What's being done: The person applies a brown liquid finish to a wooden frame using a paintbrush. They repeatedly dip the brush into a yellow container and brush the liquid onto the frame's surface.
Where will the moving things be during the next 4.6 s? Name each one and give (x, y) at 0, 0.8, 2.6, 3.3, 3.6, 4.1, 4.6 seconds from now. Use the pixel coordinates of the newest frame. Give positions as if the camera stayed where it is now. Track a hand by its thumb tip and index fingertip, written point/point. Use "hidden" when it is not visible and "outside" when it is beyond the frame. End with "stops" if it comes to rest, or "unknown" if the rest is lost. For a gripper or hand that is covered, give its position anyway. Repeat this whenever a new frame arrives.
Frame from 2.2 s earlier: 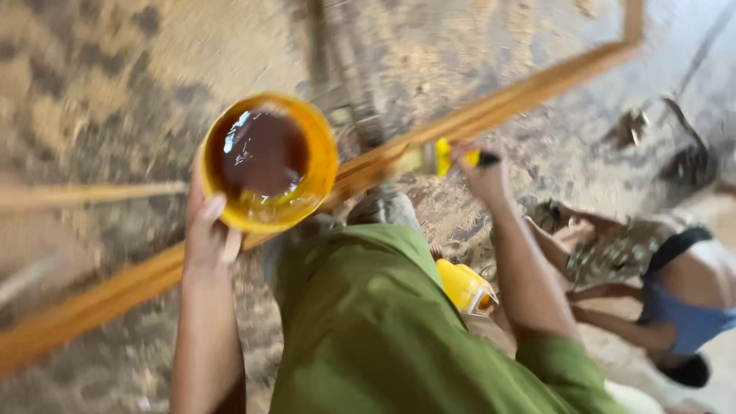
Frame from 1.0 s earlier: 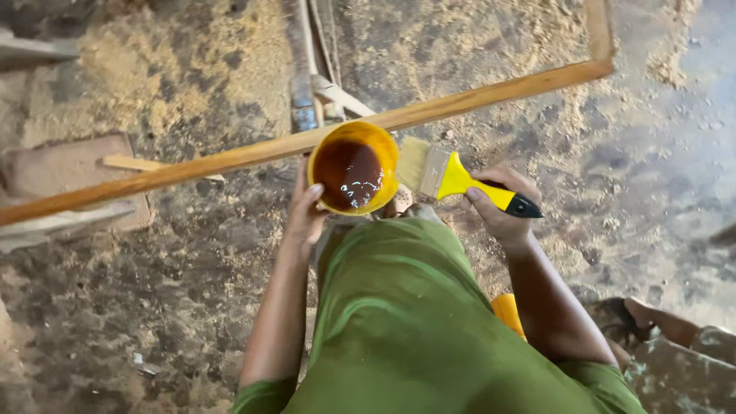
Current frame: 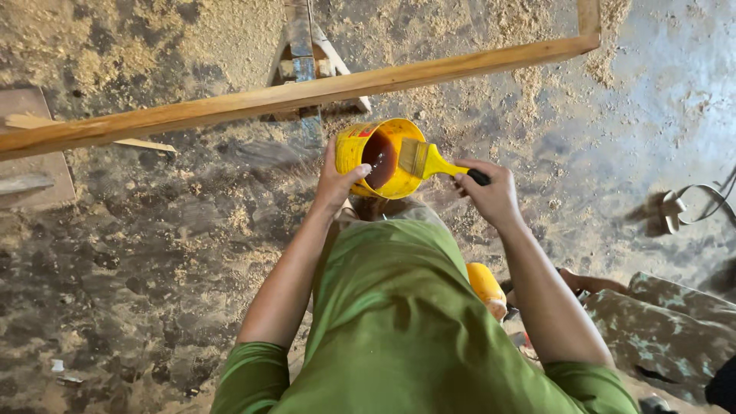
yellow plastic container: (381, 159) (439, 138) (348, 203) (252, 244) (250, 246) (274, 230) (275, 219)
yellow-handled paintbrush: (437, 163) (502, 153) (461, 107) (381, 124) (337, 128) (571, 95) (530, 110)
left hand: (369, 170)/(346, 132) (418, 150)/(397, 123) (327, 236)/(327, 207) (228, 281)/(223, 249) (225, 282)/(222, 250) (248, 267)/(252, 236) (265, 258)/(261, 232)
right hand: (460, 176)/(456, 163) (526, 173)/(523, 168) (450, 139)/(459, 136) (376, 142)/(383, 145) (348, 152)/(353, 139) (550, 111)/(554, 111) (521, 123)/(528, 125)

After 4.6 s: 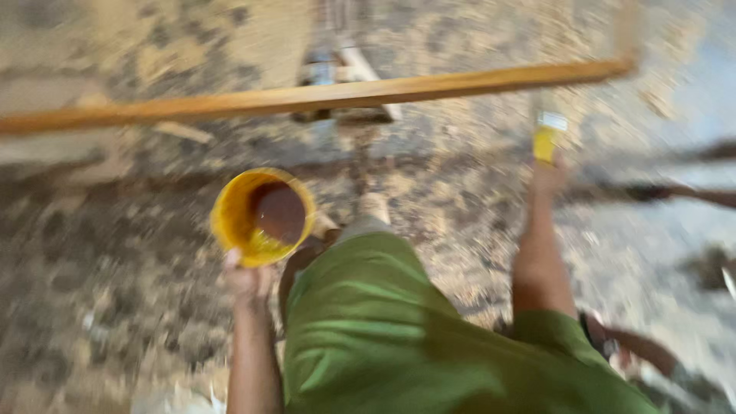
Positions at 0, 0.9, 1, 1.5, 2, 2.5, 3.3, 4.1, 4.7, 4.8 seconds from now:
yellow plastic container: (263, 216) (130, 240) (135, 228) (184, 196) (236, 187) (254, 192) (121, 184) (38, 247) outside outside
yellow-handled paintbrush: (546, 136) (328, 135) (385, 140) (225, 166) (277, 186) (260, 203) (123, 159) (150, 156) (253, 151) (228, 148)
left hand: (246, 252)/(249, 227) (95, 270)/(96, 238) (99, 260)/(100, 230) (152, 216)/(144, 189) (225, 206)/(193, 171) (226, 212)/(213, 190) (90, 207)/(92, 184) outside/(31, 248) outside outside
right hand: (535, 149)/(543, 151) (324, 151)/(340, 153) (373, 157)/(378, 152) (238, 195)/(243, 179) (289, 192)/(298, 192) (283, 218)/(272, 204) (141, 180)/(137, 162) (146, 174)/(156, 167) (235, 167)/(245, 160) (215, 163)/(225, 161)

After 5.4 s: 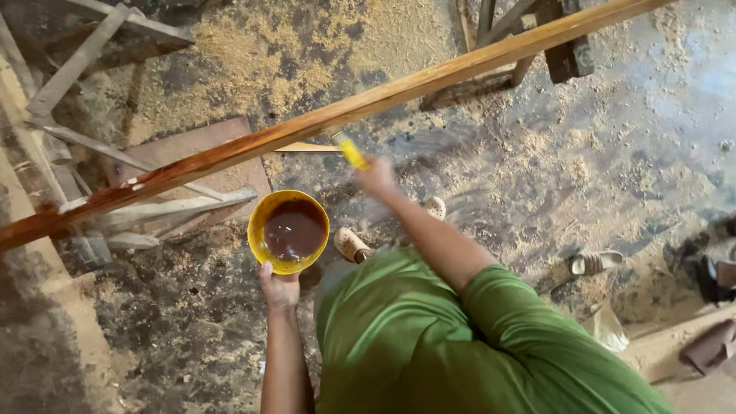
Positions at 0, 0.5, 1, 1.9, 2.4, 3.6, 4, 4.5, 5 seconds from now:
yellow plastic container: (289, 231) (283, 232) (281, 238) (223, 255) (185, 267) (193, 270) (153, 284) (105, 301) (93, 313)
yellow-handled paintbrush: (351, 152) (362, 135) (457, 119) (258, 182) (386, 145) (272, 180) (277, 176) (168, 214) (253, 186)
left hand: (266, 263)/(271, 239) (259, 264)/(259, 240) (258, 271)/(264, 248) (194, 290)/(205, 264) (151, 303)/(166, 275) (161, 308)/(175, 271) (120, 325)/(138, 288) (70, 338)/(89, 310) (53, 352)/(79, 322)
right hand: (361, 168)/(365, 155) (361, 158)/(362, 152) (452, 137)/(454, 134) (271, 203)/(270, 190) (372, 163)/(373, 155) (280, 200)/(283, 195) (281, 193)/(288, 185) (170, 231)/(173, 222) (255, 209)/(255, 203)

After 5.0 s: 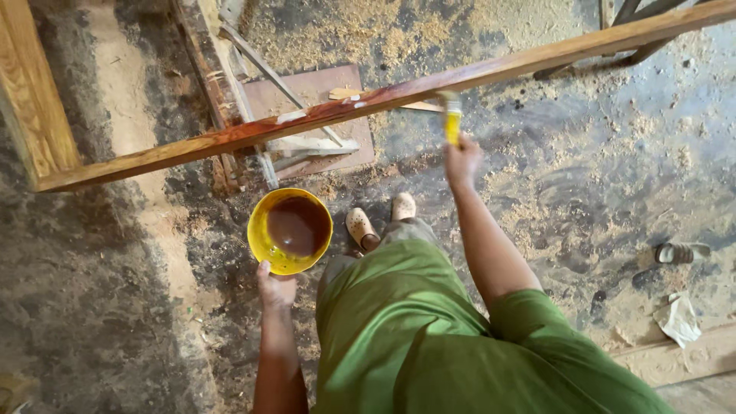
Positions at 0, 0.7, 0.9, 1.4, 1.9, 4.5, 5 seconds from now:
yellow plastic container: (290, 231) (337, 208) (358, 201) (374, 189) (353, 188) (252, 227) (235, 231)
yellow-handled paintbrush: (452, 122) (385, 184) (394, 195) (412, 182) (466, 107) (496, 122) (390, 112)
left hand: (263, 262)/(272, 239) (318, 233)/(295, 212) (343, 224)/(314, 196) (358, 210)/(332, 188) (332, 211)/(314, 192) (220, 255)/(232, 223) (202, 263)/(216, 235)
right hand: (450, 146)/(448, 140) (411, 195)/(405, 194) (415, 195)/(421, 203) (434, 192)/(425, 181) (481, 133)/(480, 121) (492, 147)/(499, 147) (396, 144)/(396, 144)

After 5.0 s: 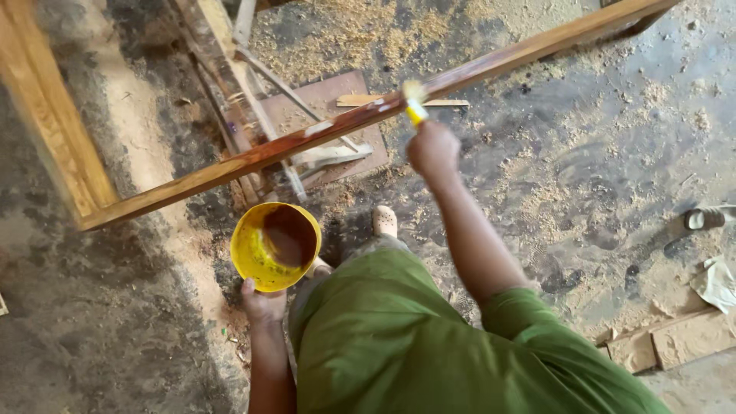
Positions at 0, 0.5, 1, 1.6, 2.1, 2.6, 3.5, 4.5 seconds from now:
yellow plastic container: (276, 246) (205, 277) (154, 285) (164, 267) (153, 254) (112, 266) outside outside
yellow-handled paintbrush: (415, 109) (234, 194) (311, 167) (266, 193) (296, 170) (189, 237) (74, 198) outside
left hand: (250, 280)/(257, 252) (171, 305)/(178, 281) (116, 318)/(135, 288) (127, 297)/(146, 272) (172, 245)/(193, 230) (75, 300)/(102, 272) outside outside
right hand: (425, 140)/(424, 140) (239, 222)/(245, 212) (319, 190)/(323, 175) (270, 214)/(271, 205) (290, 185)/(291, 181) (200, 256)/(200, 244) (74, 194)/(91, 196) outside/(4, 12)

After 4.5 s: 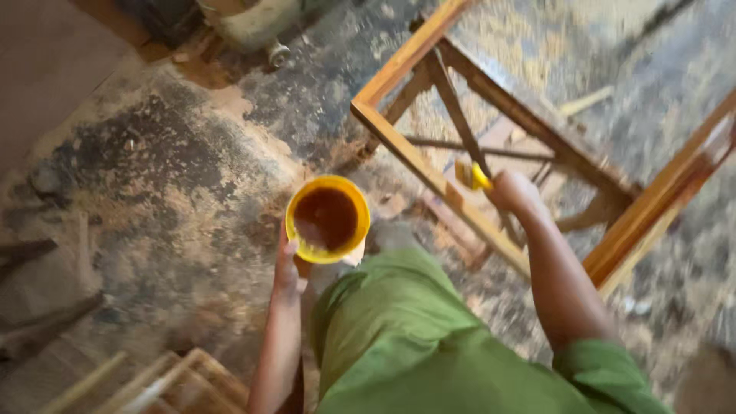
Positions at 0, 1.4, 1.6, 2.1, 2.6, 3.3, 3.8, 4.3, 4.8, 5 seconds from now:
yellow plastic container: (328, 220) outside outside outside outside (311, 34) (325, 77) (339, 131) (394, 180) (403, 189)
yellow-handled paintbrush: (476, 176) (424, 77) (422, 49) (369, 79) (358, 99) (426, 197) (404, 157) (410, 178) (568, 320) (576, 330)
left hand: (296, 243)/(295, 208) outside outside outside outside outside/(306, 17) (291, 42)/(319, 54) (301, 107)/(325, 108) (357, 161)/(378, 170) (366, 168)/(388, 175)
right hand: (485, 188)/(494, 189) (421, 88)/(427, 93) (409, 65)/(420, 70) (372, 91)/(378, 95) (357, 107)/(359, 111) (417, 217)/(416, 212) (387, 176)/(391, 178) (400, 199)/(406, 189) (553, 310)/(549, 313) (561, 331)/(569, 335)

